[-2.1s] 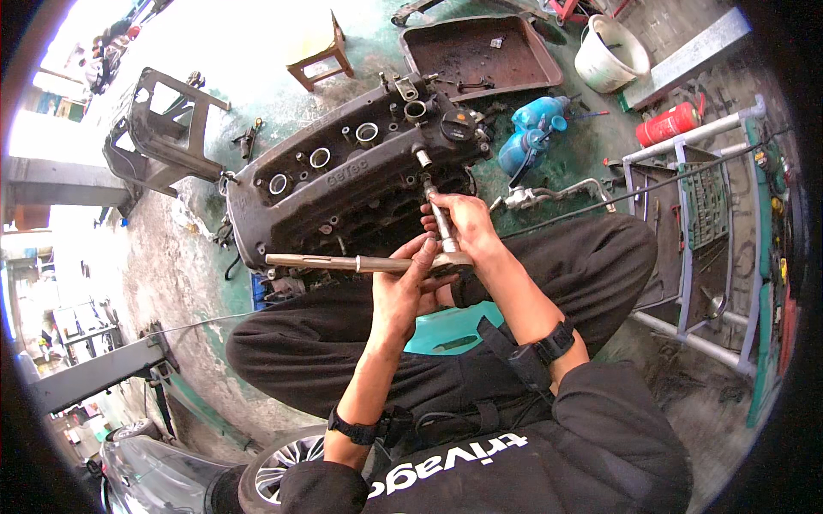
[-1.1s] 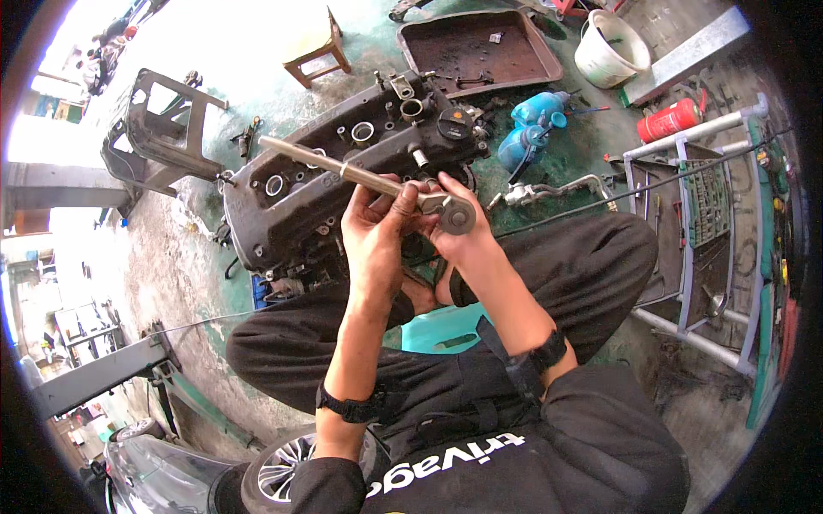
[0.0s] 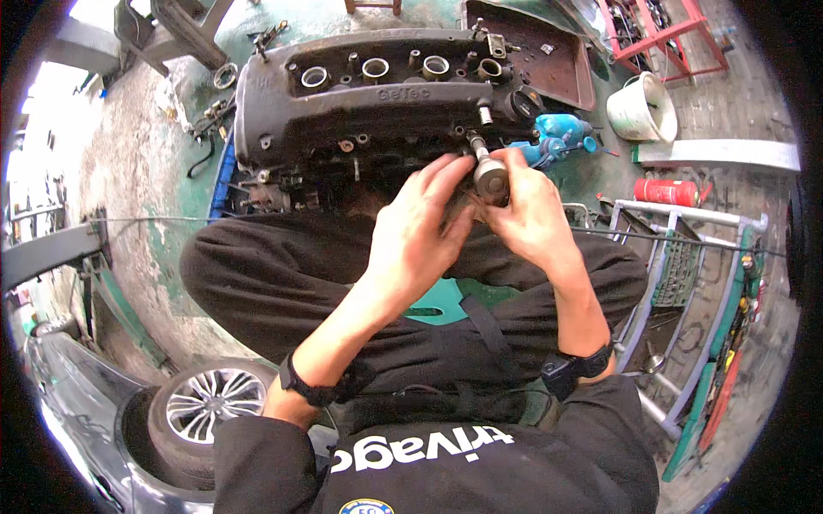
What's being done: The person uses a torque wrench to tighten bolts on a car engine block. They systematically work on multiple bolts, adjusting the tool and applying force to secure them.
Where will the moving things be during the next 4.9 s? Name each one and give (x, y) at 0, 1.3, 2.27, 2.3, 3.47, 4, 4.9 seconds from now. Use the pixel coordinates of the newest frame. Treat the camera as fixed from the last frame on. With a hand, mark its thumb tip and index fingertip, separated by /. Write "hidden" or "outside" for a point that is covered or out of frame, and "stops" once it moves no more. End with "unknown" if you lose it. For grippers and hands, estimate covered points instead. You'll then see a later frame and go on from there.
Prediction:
steel ratchet wrench with socket extension: (486, 190) (473, 204) (499, 233) (496, 238) (342, 217) (200, 242) (172, 276)
left hand: (468, 213)/(464, 162) (446, 235)/(431, 198) (507, 258)/(503, 268) (509, 256)/(507, 266) (369, 227)/(363, 248) (232, 233)/(232, 269) (186, 248)/(202, 283)
right hand: (493, 200)/(499, 164) (479, 205)/(473, 200) (486, 134)/(475, 137) (486, 133)/(476, 136) (479, 139)/(487, 135) (465, 136)/(469, 133) (449, 149)/(462, 133)

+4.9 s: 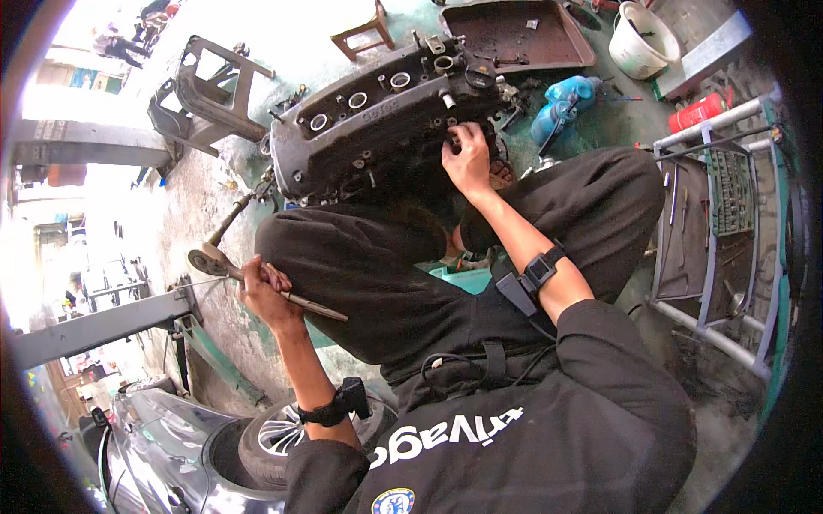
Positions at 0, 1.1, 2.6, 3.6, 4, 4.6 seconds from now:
steel ratchet wrench with socket extension: (240, 275) (242, 279) (267, 245) (276, 259) (288, 207) (371, 116)
left hand: (249, 255)/(263, 278) (249, 260)/(262, 276) (276, 231)/(288, 245) (285, 241)/(301, 266) (298, 184)/(326, 218) (385, 105)/(378, 118)
right hand: (448, 143)/(453, 125) (438, 136)/(452, 133) (425, 162)/(422, 155) (353, 129)/(359, 108) (280, 90)/(276, 89) (356, 38)/(357, 40)

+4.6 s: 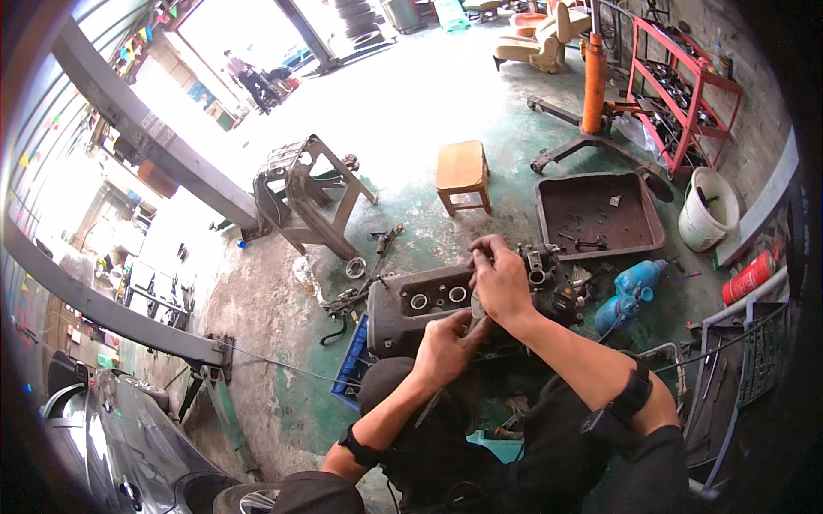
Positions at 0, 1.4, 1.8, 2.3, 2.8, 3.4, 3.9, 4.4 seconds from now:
steel ratchet wrench with socket extension: (469, 326) (476, 348) (477, 351) (466, 348) (451, 342) (482, 364) (483, 293) (486, 271)
left hand: (483, 322)/(474, 326) (484, 347)/(479, 348) (478, 343)/(476, 366) (468, 339)/(474, 357) (452, 330)/(464, 346) (498, 367)/(498, 356) (496, 295)/(499, 296) (478, 288)/(478, 277)
right hand: (475, 252)/(474, 251) (481, 282)/(476, 283) (533, 272)/(536, 266) (543, 291)/(541, 281) (549, 289)/(548, 280) (570, 258)/(570, 251) (508, 276)/(498, 243) (524, 237)/(513, 224)

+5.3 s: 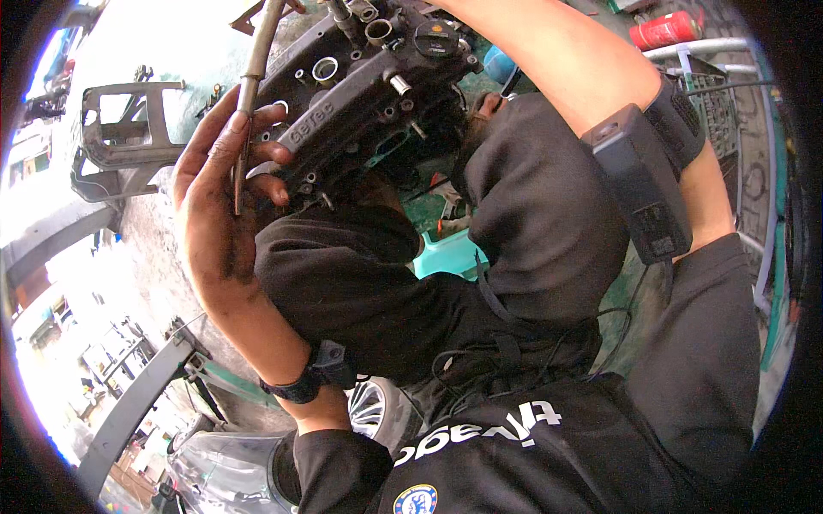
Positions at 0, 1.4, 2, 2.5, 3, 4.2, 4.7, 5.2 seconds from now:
steel ratchet wrench with socket extension: (257, 62) (245, 86) (298, 68) (249, 102) (222, 47) (293, 47) (330, 24) (326, 15)
left hand: (233, 119)/(242, 87) (225, 121)/(249, 112) (314, 96)/(347, 117) (293, 148)/(289, 132) (207, 77)/(219, 71) (372, 101)/(347, 66) (345, 50)/(344, 34) (367, 40)/(378, 27)
right hand: outside outside outside (223, 24)/(228, 24) outside outside outside outside

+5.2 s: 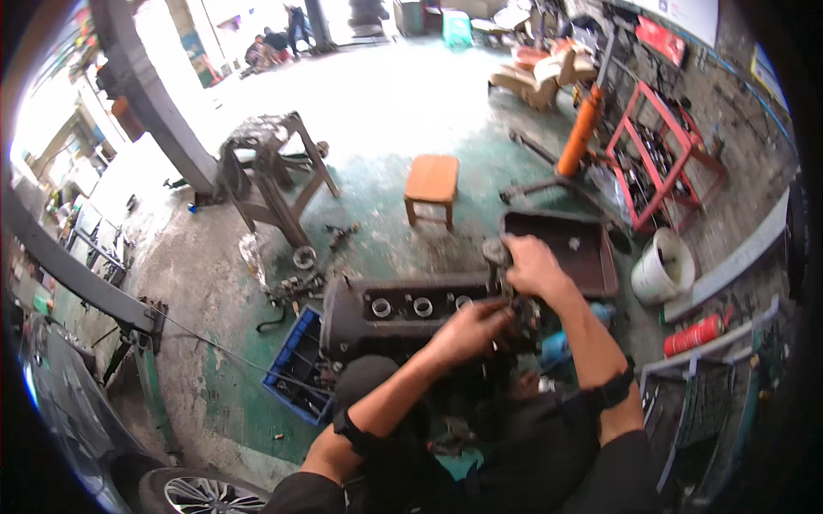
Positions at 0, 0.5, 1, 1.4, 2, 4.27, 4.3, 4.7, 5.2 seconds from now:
steel ratchet wrench with socket extension: (495, 280) (535, 225) (535, 225) (486, 220) (488, 284) (469, 245) (467, 248) (501, 285) (507, 256)
left hand: (509, 313)/(513, 306) (496, 280)/(488, 248) (506, 271)/(505, 257) (490, 281)/(494, 250) (500, 289)/(496, 252) (412, 234)/(427, 233) (417, 233)/(430, 235) (499, 300)/(495, 303) (501, 280)/(493, 247)
right hand: (512, 266)/(508, 251) (516, 248)/(503, 242) (507, 236)/(531, 253) (493, 248)/(502, 244) (520, 247)/(508, 233) (520, 246)/(505, 241) (521, 245)/(507, 242) (495, 254)/(513, 237) (519, 271)/(512, 250)

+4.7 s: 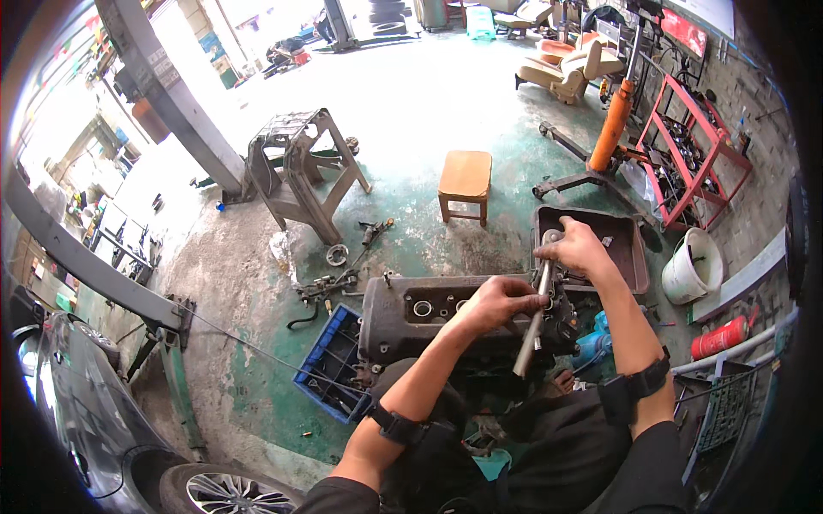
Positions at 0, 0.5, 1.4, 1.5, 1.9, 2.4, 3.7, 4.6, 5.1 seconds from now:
steel ratchet wrench with socket extension: (544, 285) (548, 255) (579, 243) (574, 238) (551, 217) (497, 218) (583, 275) (549, 238) (542, 255)
left hand: (543, 301)/(538, 304) (543, 280)/(535, 246) (553, 261)/(544, 254) (550, 262)/(544, 255) (542, 269)/(543, 256) (470, 231)/(452, 203) (531, 290)/(524, 278) (549, 249)/(531, 221) (537, 260)/(534, 236)
right hand: (537, 253)/(554, 236) (561, 271)/(554, 249) (551, 238)/(575, 255) (548, 237)/(571, 251) (530, 239)/(547, 245) (534, 243)/(520, 223) (551, 261)/(550, 258) (579, 231)/(579, 231) (535, 220)/(553, 225)

